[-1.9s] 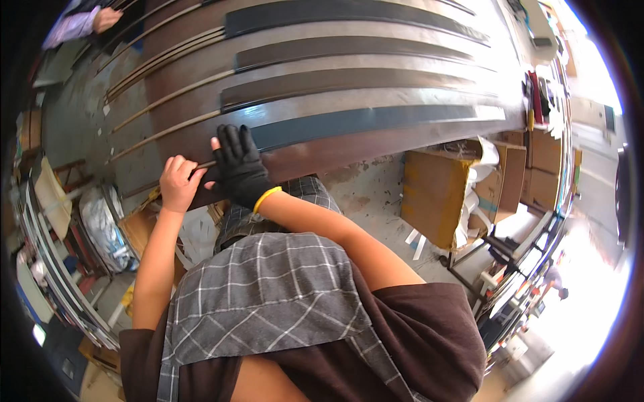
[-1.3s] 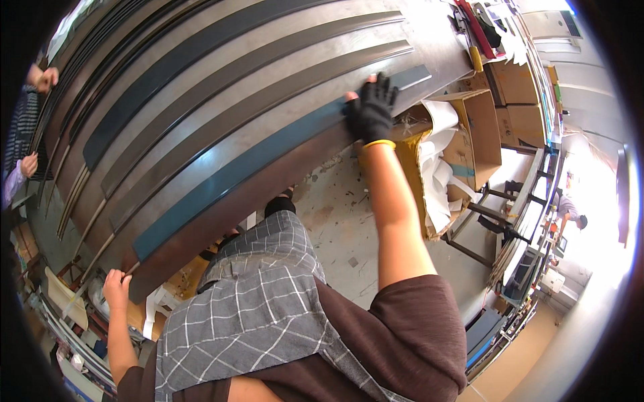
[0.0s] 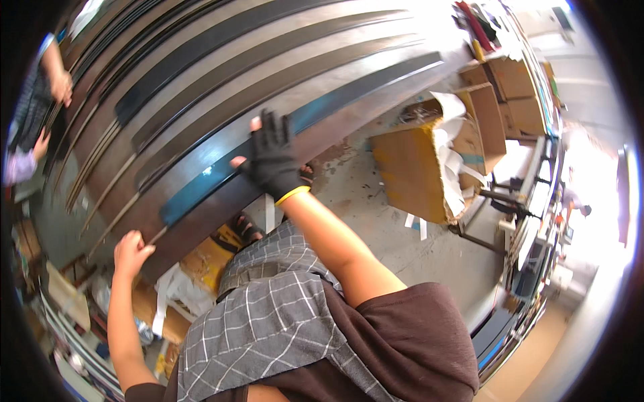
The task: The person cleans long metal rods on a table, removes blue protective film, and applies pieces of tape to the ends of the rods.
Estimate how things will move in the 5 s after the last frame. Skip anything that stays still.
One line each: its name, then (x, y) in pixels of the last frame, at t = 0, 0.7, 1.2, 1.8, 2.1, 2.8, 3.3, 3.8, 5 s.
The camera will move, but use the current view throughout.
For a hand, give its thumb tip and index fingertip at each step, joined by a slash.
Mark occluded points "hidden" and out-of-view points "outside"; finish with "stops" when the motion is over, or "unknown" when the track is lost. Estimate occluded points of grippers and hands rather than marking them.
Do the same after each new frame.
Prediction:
long metal rod with dark strip: (264, 144) (288, 159) (252, 172) (282, 143) (286, 146) (254, 171) (213, 202) (204, 208) (206, 210)
blue protective film strip: (307, 116) (307, 116) (307, 116) (307, 116) (307, 116) (307, 116) (307, 116) (300, 145) (307, 140)
left hand: (151, 250)/(138, 249) (139, 279)/(128, 273) (160, 257)/(151, 258) (155, 252)/(146, 255) (149, 261)/(140, 260) (143, 270)/(134, 270) (159, 260)/(149, 263) stops
right hand: (236, 164)/(259, 119) (432, 62)/(452, 61) (302, 148)/(319, 105) (221, 178)/(247, 136) (362, 83)/(391, 71) (412, 72)/(432, 63) (187, 257)/(167, 216) (181, 237)/(184, 228) (187, 220)/(190, 215)

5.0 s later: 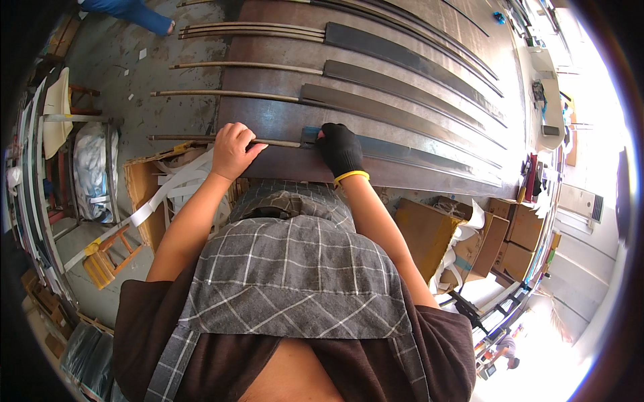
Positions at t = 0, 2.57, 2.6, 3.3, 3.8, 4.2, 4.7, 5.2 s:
long metal rod with dark strip: (370, 150) (367, 150) (368, 146) outside outside stops
blue protective film strip: (397, 153) (373, 204) (374, 200) (389, 100) (407, 95) (343, 118) (300, 170) (300, 170)
left hand: (262, 146)/(251, 141) (212, 137)/(183, 134) (211, 137)/(182, 133) outside outside (268, 139)/(267, 153) (157, 97)/(158, 98) (179, 48)/(181, 51)
right hand: (321, 138)/(323, 136) (440, 160)/(419, 166) (442, 155)/(420, 163) outside/(400, 9) (377, 78)/(352, 86) (455, 67)/(415, 56) (413, 159)/(400, 160) (407, 131)/(394, 132)

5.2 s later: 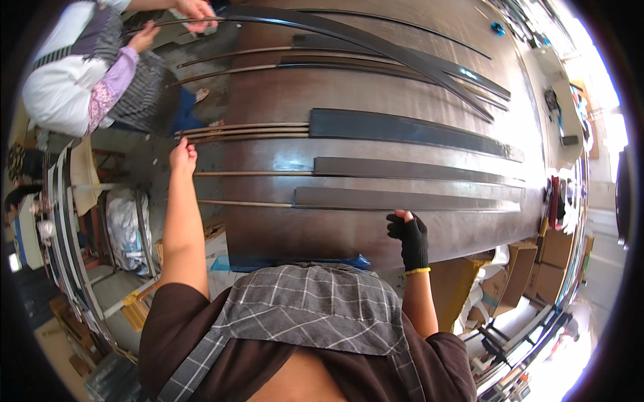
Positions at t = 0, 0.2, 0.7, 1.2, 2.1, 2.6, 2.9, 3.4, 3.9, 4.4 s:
long metal rod with dark strip: (372, 126) (374, 135) (385, 211) (371, 225) (386, 216) (373, 221) (374, 221) (361, 223) (380, 214) (367, 233)
blue protective film strip: hidden hidden (401, 206) (399, 219) stops
left hand: (184, 136)/(187, 139) (162, 149)/(168, 147) (157, 210)/(163, 208) (216, 222)/(208, 221) (263, 233)/(256, 230) (231, 237)/(227, 231) (241, 237)/(233, 230) (268, 237)/(256, 229) (253, 235)/(243, 228) (232, 248)/(224, 237)
right hand: (408, 214)/(397, 213) (424, 180)/(406, 181) (435, 214)/(412, 219) (425, 224)/(449, 215) (436, 220)/(463, 214) (512, 213)/(523, 216) (488, 218)/(505, 212) (276, 250)/(297, 215) (459, 214)/(480, 213) (508, 216)/(517, 213)

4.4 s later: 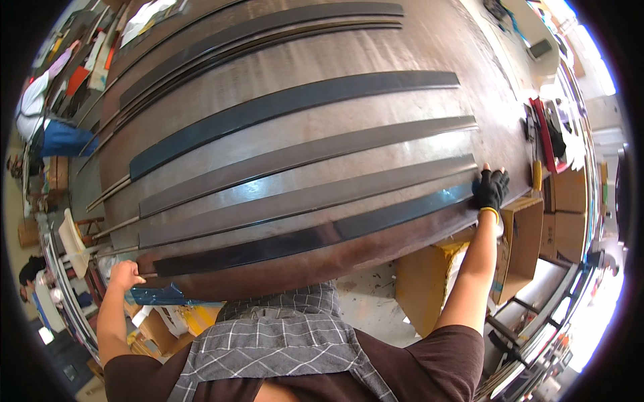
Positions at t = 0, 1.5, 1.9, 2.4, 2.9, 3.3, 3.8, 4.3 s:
long metal rod with dark strip: (287, 244) (199, 259) (203, 258) (203, 259) (190, 266) (209, 256) (207, 260) (176, 159)
blue protective film strip: (322, 235) (296, 219) (295, 218) (293, 221) (285, 226) (439, 262) (372, 345) (246, 249)
left hand: (143, 284)/(133, 276) (166, 262)/(155, 262) (167, 261)/(157, 261) (158, 261)/(153, 258) (156, 265)/(160, 267) (142, 261)/(135, 261) (125, 273)/(116, 272) (108, 227)/(102, 230)
right hand: (478, 175)/(492, 167) (190, 253)/(197, 248) (193, 251)/(201, 246) (201, 244)/(206, 239) (194, 254)/(194, 248) (552, 314)/(557, 302) (290, 284)/(294, 282) (239, 132)/(239, 139)

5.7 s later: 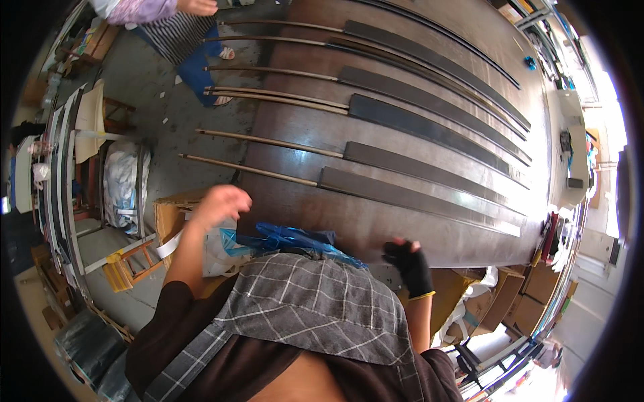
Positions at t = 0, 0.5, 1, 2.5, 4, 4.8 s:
long metal rod with dark strip: hidden (399, 122) (422, 136) (388, 215) (381, 213) (380, 208)
left hand: (244, 201)/(246, 200) (224, 90)/(228, 95) (149, 116)/(162, 109) (278, 209)/(271, 204) (277, 209)/(269, 199) (247, 207)/(245, 196)
right hand: (414, 242)/(394, 239) (429, 213)/(414, 210) (490, 167)/(467, 156) (306, 223)/(345, 195) (315, 231)/(351, 201) (500, 229)/(510, 234)

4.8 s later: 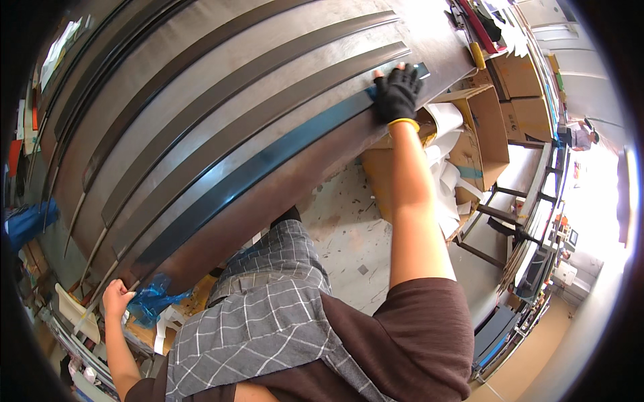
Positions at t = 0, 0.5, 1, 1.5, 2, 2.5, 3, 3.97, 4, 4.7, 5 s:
long metal rod with dark strip: (236, 181) (234, 191) (232, 183) (241, 201) (234, 186) (212, 202) (247, 185) (175, 225) (177, 225) (196, 203) (210, 198)
left hand: (132, 297)/(122, 294) (130, 297)/(123, 296) (132, 293)/(124, 292) (126, 306)/(120, 303) (131, 294)/(124, 294) (136, 287)/(128, 288) (132, 301)/(125, 299) (125, 284)/(116, 285) (127, 283)/(118, 284) (139, 259)/(133, 258) (141, 266)/(132, 268)
right hand: (375, 73)/(403, 64) (379, 74)/(403, 61) (282, 108)/(329, 81) (411, 50)/(436, 47) (300, 98)/(326, 60) (197, 177)/(220, 131) (342, 79)/(377, 59) (205, 155)/(206, 116) (196, 166)/(195, 127) (131, 277)/(116, 242) (191, 176)/(205, 136)

